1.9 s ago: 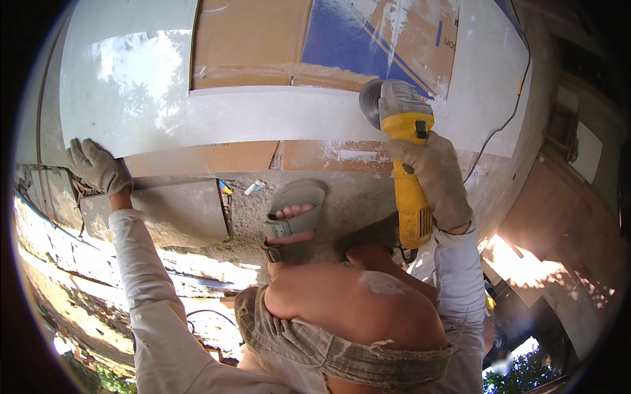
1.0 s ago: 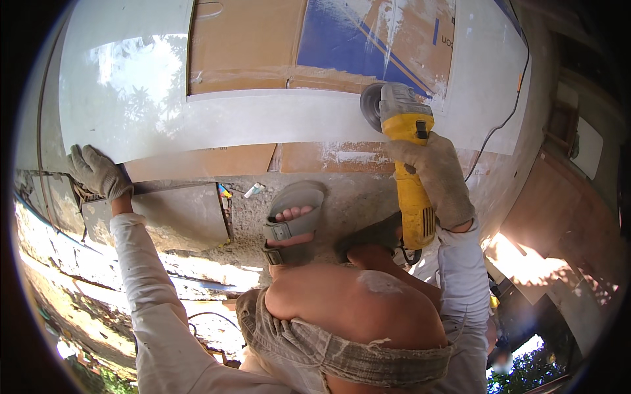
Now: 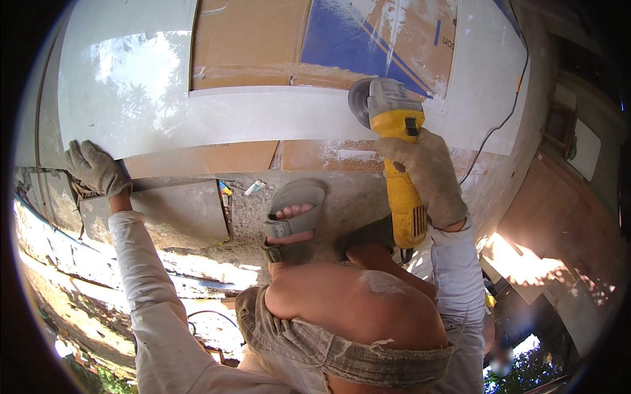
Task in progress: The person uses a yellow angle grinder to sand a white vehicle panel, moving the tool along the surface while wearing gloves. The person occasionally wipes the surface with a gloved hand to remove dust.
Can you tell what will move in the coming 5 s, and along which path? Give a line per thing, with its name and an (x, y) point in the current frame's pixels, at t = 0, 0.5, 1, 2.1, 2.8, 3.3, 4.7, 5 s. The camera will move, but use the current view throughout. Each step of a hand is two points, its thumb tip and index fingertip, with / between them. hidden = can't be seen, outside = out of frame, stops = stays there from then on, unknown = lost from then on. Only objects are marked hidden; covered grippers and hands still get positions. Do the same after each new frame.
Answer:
yellow angle grinder: (397, 130) (375, 129) (395, 130) (349, 122) (352, 124) (344, 127) (343, 127) (361, 130)
right hand: (383, 145)/(383, 144) (359, 151)/(359, 146) (379, 144)/(383, 146) (330, 141)/(339, 140) (336, 154)/(343, 145) (328, 159)/(326, 147) (332, 160)/(328, 148) (343, 154)/(347, 146)

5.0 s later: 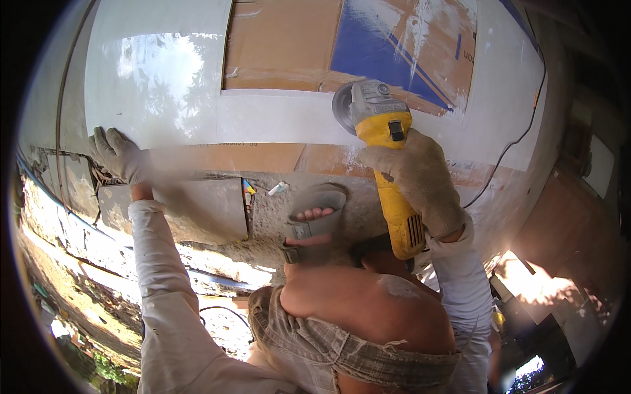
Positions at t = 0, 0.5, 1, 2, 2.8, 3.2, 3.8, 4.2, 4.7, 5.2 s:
yellow angle grinder: (385, 138) (415, 142) (489, 172) (502, 134) (469, 128) (462, 125) (442, 129) (435, 128) (437, 130) (446, 139)
left hand: (112, 128)/(98, 125) (108, 129)/(97, 128) (109, 129)/(99, 125) (480, 215)/(468, 187) (497, 204)/(473, 176) (493, 204)/(476, 172) (496, 187)/(482, 168) (492, 184)/(481, 161) (492, 186)/(480, 166) (492, 197)/(482, 178)
right hand: (367, 160)/(371, 153) (397, 153)/(402, 154) (478, 184)/(482, 179) (503, 148)/(491, 140) (463, 146)/(461, 118) (450, 152)/(460, 98) (437, 154)/(434, 107) (430, 152)/(426, 108) (433, 154)/(432, 113) (437, 158)/(443, 122)

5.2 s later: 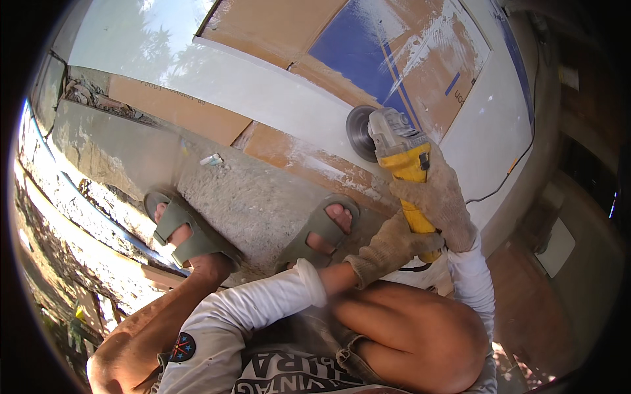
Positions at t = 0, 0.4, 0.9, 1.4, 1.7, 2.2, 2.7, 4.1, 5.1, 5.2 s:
right hand: (390, 182)/(409, 149) (397, 186)/(414, 154) (383, 173)/(401, 137) (386, 179)/(403, 144) (391, 183)/(408, 150) (394, 185)/(411, 152) (392, 182)/(406, 149) (389, 178)/(399, 140) (396, 185)/(415, 152) (394, 184)/(412, 151)

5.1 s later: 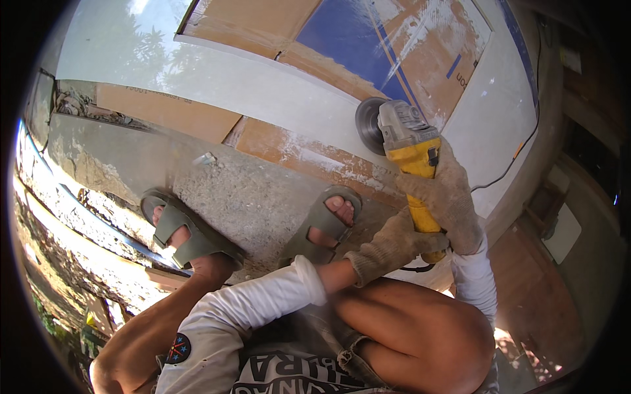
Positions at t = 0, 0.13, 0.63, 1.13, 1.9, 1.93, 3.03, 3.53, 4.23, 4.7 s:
yellow angle grinder: (415, 163) (413, 160) (408, 155) (406, 151) (414, 164) (413, 162) (394, 143) (399, 148) (408, 156) (413, 162)
left hand: (444, 244)/(439, 219) (443, 241)/(438, 217) (442, 239)/(435, 213) (443, 236)/(436, 210) (444, 246)/(438, 221) (443, 245)/(437, 219) (437, 232)/(432, 204) (438, 237)/(432, 207) (439, 242)/(431, 218) (438, 246)/(431, 222)
right hand: (398, 176)/(417, 140) (396, 174)/(414, 138) (390, 171)/(409, 133) (393, 169)/(400, 132) (399, 179)/(413, 142) (398, 177)/(413, 140) (379, 161)/(393, 120) (384, 166)/(399, 127) (391, 173)/(411, 134) (397, 176)/(415, 141)

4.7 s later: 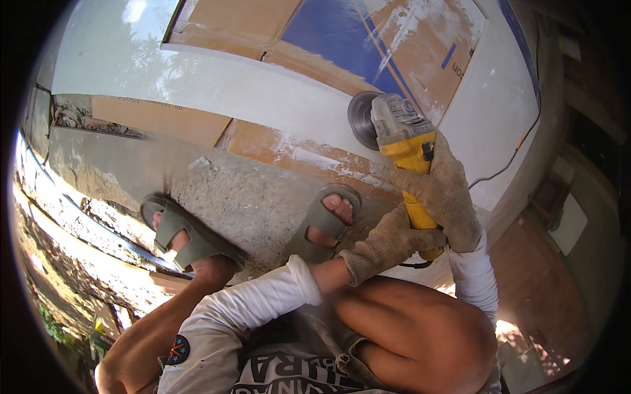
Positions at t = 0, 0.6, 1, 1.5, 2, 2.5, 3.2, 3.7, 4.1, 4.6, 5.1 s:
yellow angle grinder: (410, 157) (419, 164) (423, 163) (390, 142) (392, 144) (403, 153) (391, 142) (400, 149) (408, 155) (405, 153) (395, 145)
left hand: (440, 242)/(432, 217) (445, 245)/(440, 223) (446, 245)/(442, 224) (434, 232)/(429, 200) (436, 235)/(429, 201) (439, 240)/(433, 212) (434, 233)/(430, 203) (438, 239)/(431, 208) (439, 241)/(434, 215) (439, 240)/(434, 218) (436, 233)/(431, 205)
right hand: (393, 171)/(411, 134) (401, 176)/(425, 140) (404, 172)/(421, 140) (376, 162)/(393, 116) (377, 163)/(391, 120) (383, 167)/(405, 130) (374, 161)/(391, 123) (383, 167)/(400, 129) (387, 169)/(409, 131) (385, 168)/(406, 129) (378, 164)/(394, 122)

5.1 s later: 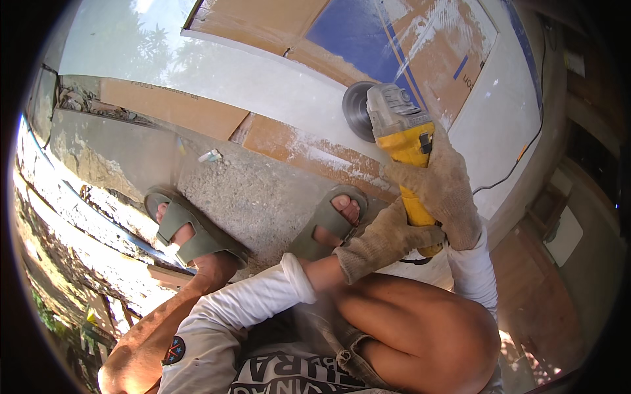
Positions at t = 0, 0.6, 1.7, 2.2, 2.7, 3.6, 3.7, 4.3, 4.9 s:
yellow angle grinder: (407, 150) (415, 158) (408, 150) (413, 157) (423, 166) (405, 150) (408, 153) stops
right hand: (392, 168)/(408, 128) (397, 172)/(418, 135) (394, 169)/(409, 131) (398, 173)/(415, 138) (408, 179)/(427, 142) (391, 168)/(408, 130) (393, 169)/(410, 133) (395, 174)/(413, 137) (397, 173)/(415, 137)

